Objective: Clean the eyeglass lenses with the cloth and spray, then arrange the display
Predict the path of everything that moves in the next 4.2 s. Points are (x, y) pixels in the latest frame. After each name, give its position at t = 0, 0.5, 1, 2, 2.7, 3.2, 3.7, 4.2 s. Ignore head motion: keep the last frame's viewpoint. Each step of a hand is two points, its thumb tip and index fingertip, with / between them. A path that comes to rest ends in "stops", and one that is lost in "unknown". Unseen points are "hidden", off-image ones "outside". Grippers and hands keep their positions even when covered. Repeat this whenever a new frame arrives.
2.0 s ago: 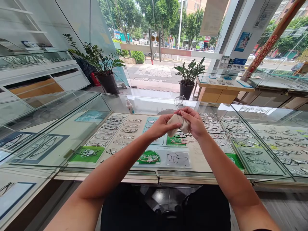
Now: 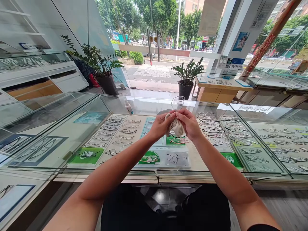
thin metal-framed eyeglasses: (178, 112) (179, 111) (179, 111) (182, 111) (174, 111) stops
beige cleaning cloth: (175, 124) (178, 123) (178, 124) (173, 120) (167, 116) stops
left hand: (178, 113)/(173, 124) (182, 125)/(179, 125) (182, 124)/(181, 122) (170, 107)/(172, 117) (165, 103)/(168, 113) (168, 108)/(170, 113) (172, 112)/(174, 109) (173, 113)/(172, 116)
right hand: (176, 113)/(178, 115) (179, 110)/(181, 114) (179, 110)/(182, 114) (183, 108)/(184, 111) (172, 116)/(174, 119) (174, 115)/(175, 118) stops

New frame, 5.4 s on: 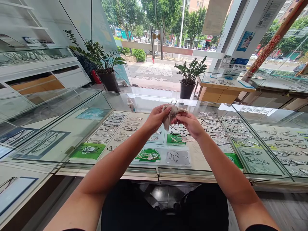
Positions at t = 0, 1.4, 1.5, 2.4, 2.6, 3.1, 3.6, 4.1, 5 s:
left hand: (173, 106)/(174, 111) (177, 116)/(174, 111) (177, 115)/(174, 112) (171, 105)/(174, 110) (172, 105)/(173, 112) (178, 113)/(175, 111) (176, 111)/(175, 111) (178, 115)/(175, 110) (170, 104)/(172, 111)

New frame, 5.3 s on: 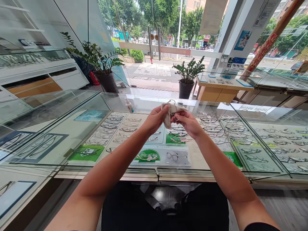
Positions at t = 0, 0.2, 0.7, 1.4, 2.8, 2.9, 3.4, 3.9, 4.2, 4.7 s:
left hand: (168, 105)/(172, 112) (168, 104)/(172, 111) (172, 108)/(172, 113) (174, 112)/(174, 108) (171, 105)/(170, 112) (171, 105)/(170, 112) (175, 112)/(174, 111) (170, 105)/(171, 109) (166, 102)/(166, 106) (168, 103)/(160, 108)
right hand: (173, 115)/(172, 117) (173, 115)/(172, 118) (169, 119)/(171, 121) (173, 115)/(172, 119) (171, 117)/(172, 121) (170, 118)/(171, 121) (171, 116)/(172, 119) (177, 111)/(178, 115) (179, 110)/(180, 114) (173, 113)/(175, 117)

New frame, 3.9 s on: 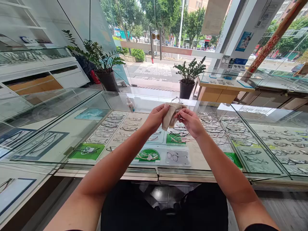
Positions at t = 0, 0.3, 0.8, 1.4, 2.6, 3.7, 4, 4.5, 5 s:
thin metal-framed eyeglasses: (177, 110) (179, 110) (175, 110) (175, 111) (174, 110) (179, 111) (179, 111) (180, 111) (184, 107)
beige cleaning cloth: (169, 115) (167, 114) (169, 111) (168, 108) (169, 109) (165, 111) (164, 112) (161, 112) (160, 107)
left hand: (171, 105)/(172, 109) (167, 101)/(167, 106) (169, 103)/(161, 108) (172, 108)/(167, 109) (177, 112)/(172, 113) (167, 101)/(165, 106) (166, 102)/(164, 106) (167, 104)/(163, 106) (163, 109)/(165, 109)
right hand: (179, 111)/(179, 115) (180, 110)/(181, 114) (174, 113)/(176, 117) (173, 113)/(174, 117) (172, 117)/(172, 119) (181, 109)/(182, 114) (182, 109)/(182, 114) (183, 109)/(184, 113) (187, 106)/(188, 111)

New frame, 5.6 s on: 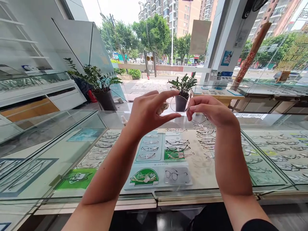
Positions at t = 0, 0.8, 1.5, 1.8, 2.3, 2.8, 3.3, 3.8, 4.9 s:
thin metal-framed eyeglasses: (182, 103) (172, 90) stops
beige cleaning cloth: (162, 107) (139, 97) (142, 97) (142, 96) (143, 97) (146, 99) (147, 99) (144, 96) (145, 96)
left hand: (184, 116)/(175, 93) (168, 103)/(150, 86) (170, 101)/(154, 87) (171, 103)/(154, 87) (172, 101)/(155, 87) (174, 107)/(158, 89) (175, 105)/(159, 89) (168, 101)/(157, 88) (170, 104)/(157, 89)
right hand: (188, 109)/(191, 116) (186, 104)/(193, 81) (186, 100)/(190, 85) (187, 100)/(191, 84) (187, 99)/(191, 86) stops

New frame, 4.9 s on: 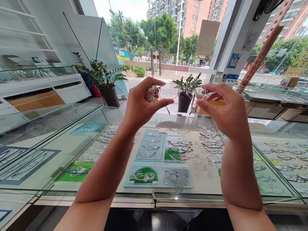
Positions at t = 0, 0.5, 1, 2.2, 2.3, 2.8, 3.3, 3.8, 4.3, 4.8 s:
beige cleaning cloth: (151, 94) (152, 95) (152, 96) (156, 98) (156, 97) (150, 93) (151, 93) (152, 95) stops
left hand: (176, 104)/(164, 87) (178, 105)/(164, 89) (179, 106)/(163, 90) (182, 109)/(167, 91) (181, 108)/(166, 90) (176, 100)/(163, 86) (176, 100)/(163, 87) (179, 103)/(163, 89) stops
right hand: (196, 101)/(198, 87) (196, 101)/(197, 87) (194, 101)/(194, 89) (194, 103)/(191, 90) (194, 103)/(191, 90) (193, 100)/(195, 87) (194, 98)/(194, 87) stops

